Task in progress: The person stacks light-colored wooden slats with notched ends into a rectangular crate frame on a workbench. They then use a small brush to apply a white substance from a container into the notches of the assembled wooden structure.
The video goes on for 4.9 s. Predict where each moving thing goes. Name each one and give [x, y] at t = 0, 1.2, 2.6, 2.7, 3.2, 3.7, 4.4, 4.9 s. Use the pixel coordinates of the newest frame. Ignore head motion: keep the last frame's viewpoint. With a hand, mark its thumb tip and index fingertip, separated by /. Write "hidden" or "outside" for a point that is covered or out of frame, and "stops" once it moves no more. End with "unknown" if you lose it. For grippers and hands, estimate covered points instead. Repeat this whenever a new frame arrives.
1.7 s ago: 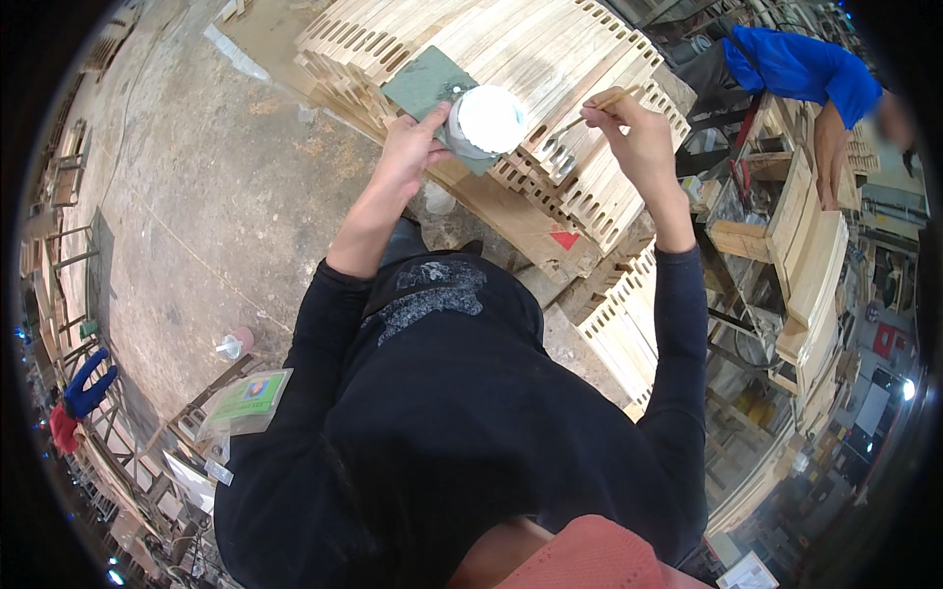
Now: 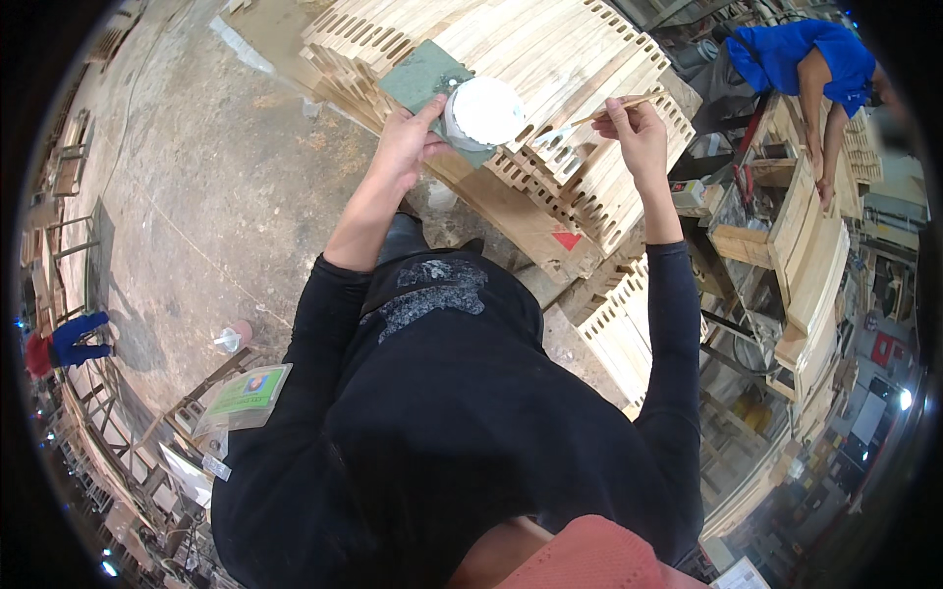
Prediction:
white glue cup on green plate: [471, 110] [463, 107] [490, 112] [479, 109] [455, 102] [450, 99] [457, 100] [482, 103]
thin wooden glue brush: [595, 116] [563, 108] [592, 107] [597, 104] [589, 107] [551, 104] [591, 85] [584, 96]
left hand: [445, 95]/[450, 99] [434, 92]/[442, 97] [460, 96]/[465, 105] [449, 94]/[454, 101] [425, 90]/[431, 94] [418, 89]/[426, 92] [425, 85]/[433, 97] [451, 83]/[458, 96]
right hand: [609, 100]/[606, 105] [558, 106]/[566, 102] [613, 98]/[601, 107] [621, 96]/[611, 104] [593, 95]/[592, 99] [540, 106]/[552, 101] [587, 87]/[589, 83] [585, 86]/[580, 92]

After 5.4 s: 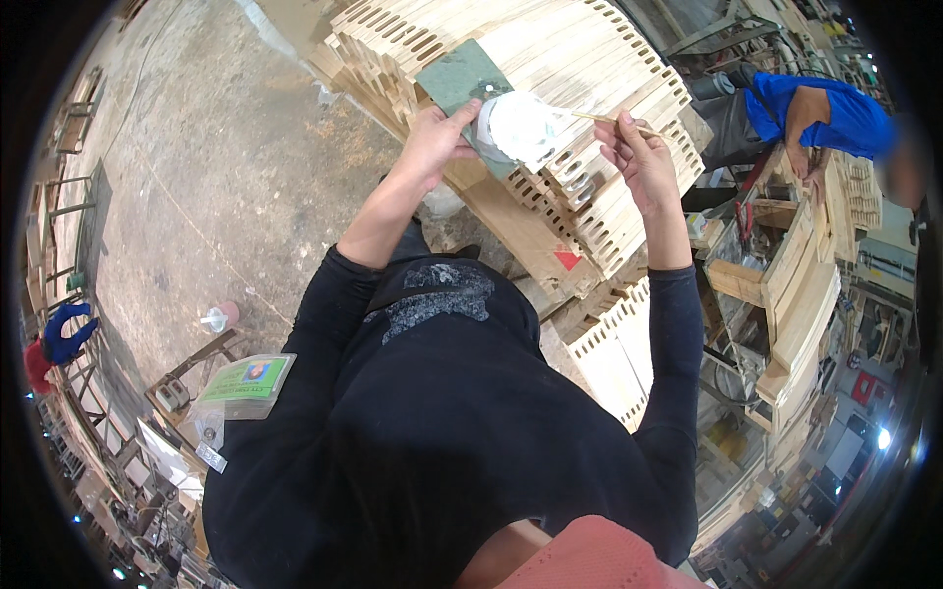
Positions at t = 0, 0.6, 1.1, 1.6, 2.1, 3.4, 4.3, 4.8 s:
white glue cup on green plate: [504, 122] [467, 107] [458, 108] [457, 107] [510, 92] [584, 63] [518, 46] [520, 46]
thin wooden glue brush: [604, 119] [596, 123] [568, 119] [562, 114] [663, 106] [729, 111] [721, 109] [716, 98]
left hand: [478, 100]/[482, 112] [437, 92]/[444, 99] [426, 95]/[434, 98] [425, 92]/[433, 96] [485, 69]/[487, 82] [569, 37]/[568, 52] [503, 22]/[505, 33] [502, 24]/[504, 34]
right hand: [627, 113]/[614, 118] [605, 108]/[604, 112] [559, 113]/[573, 113] [558, 116]/[569, 116] [666, 99]/[658, 96] [737, 105]/[737, 114] [727, 99]/[728, 111] [717, 87]/[720, 101]

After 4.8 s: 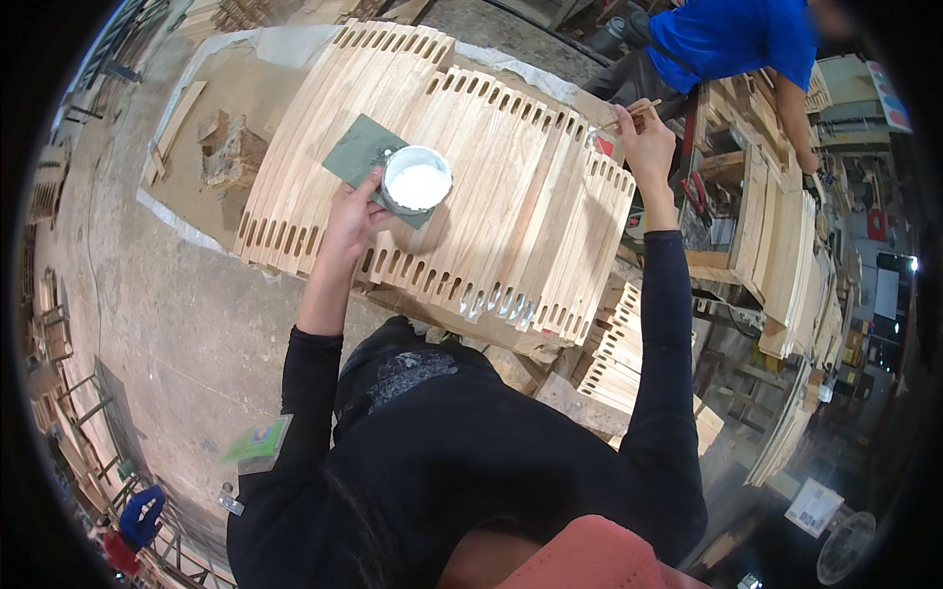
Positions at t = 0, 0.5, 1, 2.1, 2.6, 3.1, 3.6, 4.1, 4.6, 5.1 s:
white glue cup on green plate: [405, 177] [416, 169] [474, 159] [425, 161] [396, 166] [397, 168] [408, 162] [466, 156] [476, 153] [456, 157]
thin wooden glue brush: [620, 118] [636, 116] [573, 168] [628, 115] [626, 120] [615, 107] [631, 109] [565, 167] [570, 148] [627, 111]
left hand: [377, 167]/[385, 167] [388, 158]/[397, 160] [447, 141]/[458, 149] [396, 150]/[405, 155] [368, 159]/[376, 159] [370, 160]/[378, 160] [378, 152]/[389, 154] [437, 141]/[449, 147] [447, 137]/[459, 144] [428, 142]/[437, 150]
right hand: [617, 107]/[626, 116] [638, 113]/[637, 109] [565, 160]/[565, 164] [632, 104]/[637, 114] [626, 106]/[632, 118] [607, 98]/[615, 104] [630, 102]/[629, 106] [557, 158]/[560, 160] [587, 134]/[579, 144] [636, 99]/[636, 107]

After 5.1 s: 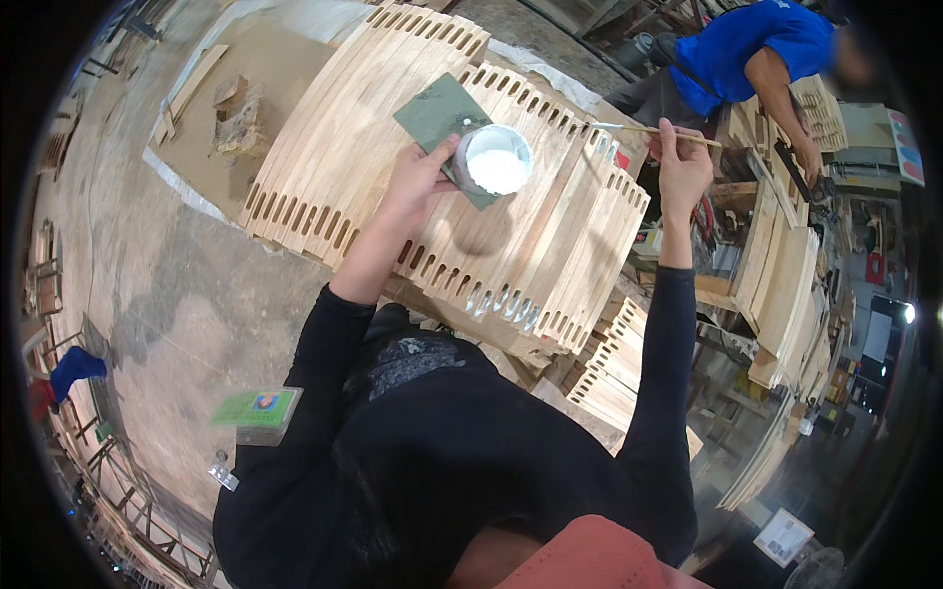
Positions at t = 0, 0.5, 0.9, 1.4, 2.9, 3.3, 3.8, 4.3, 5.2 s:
white glue cup on green plate: [480, 153] [452, 157] [446, 157] [443, 156] [492, 144] [470, 147] [457, 149] [451, 148] [497, 141]
thin wooden glue brush: [654, 131] [645, 129] [631, 120] [631, 114] [634, 133] [639, 119] [622, 117] [620, 111] [593, 156]
left hand: [454, 135]/[461, 143] [425, 139]/[433, 148] [418, 140]/[427, 148] [413, 140]/[423, 147] [468, 123]/[475, 131] [443, 129]/[450, 137] [429, 131]/[438, 138] [422, 132]/[431, 139] [474, 120]/[480, 129]
right hand: [665, 121]/[664, 129] [648, 116]/[653, 126] [624, 109]/[633, 118] [629, 107]/[632, 111] [657, 125]/[651, 130] [643, 108]/[646, 118] [619, 107]/[627, 116] [617, 103]/[623, 107] [612, 145]/[606, 150]

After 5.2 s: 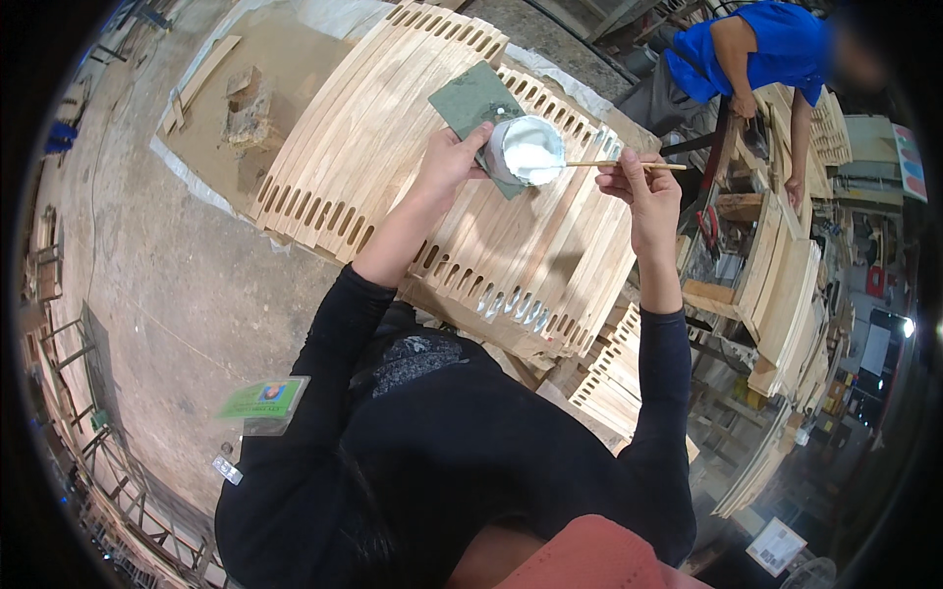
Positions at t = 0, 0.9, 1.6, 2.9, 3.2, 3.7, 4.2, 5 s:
white glue cup on green plate: [513, 144] [489, 144] [424, 146] [427, 146] [463, 143] [493, 141] [495, 138] [444, 151]
thin wooden glue brush: [607, 163] [644, 126] [628, 118] [642, 124] [601, 155] [586, 161] [588, 152] [637, 122]
left hand: [491, 123]/[496, 132] [465, 124]/[470, 132] [396, 134]/[402, 138] [402, 134]/[406, 134] [435, 131]/[442, 135] [468, 124]/[476, 132] [471, 121]/[476, 129] [417, 136]/[425, 142]
right hand: [626, 153]/[620, 158] [650, 116]/[652, 126] [627, 105]/[634, 113] [641, 116]/[643, 118] [610, 148]/[611, 149] [600, 153]/[598, 157] [611, 147]/[602, 151] [639, 108]/[644, 122]

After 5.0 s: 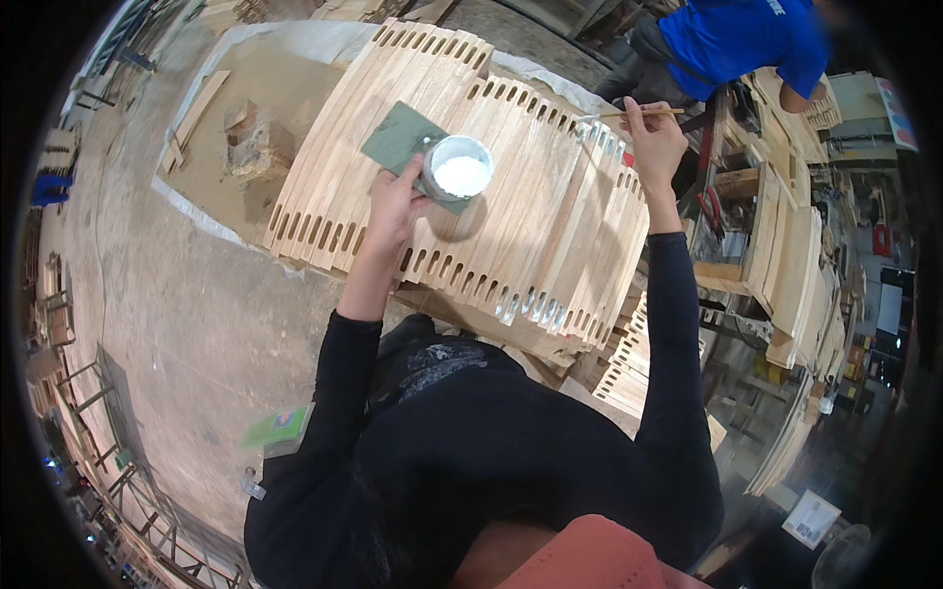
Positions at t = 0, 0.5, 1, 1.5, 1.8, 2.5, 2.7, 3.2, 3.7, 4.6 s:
thin wooden glue brush: [626, 113] [622, 111] [616, 113] [603, 102] [602, 99] [637, 139] [628, 144] [650, 124] [590, 123] [581, 95]
right hand: [627, 100]/[634, 113] [620, 97]/[627, 110] [608, 99]/[617, 112] [589, 92]/[604, 100] [589, 92]/[601, 99] [647, 128]/[642, 134] [642, 135]/[635, 142] [668, 114]/[660, 129] [606, 107]/[602, 114] [640, 70]/[638, 90]

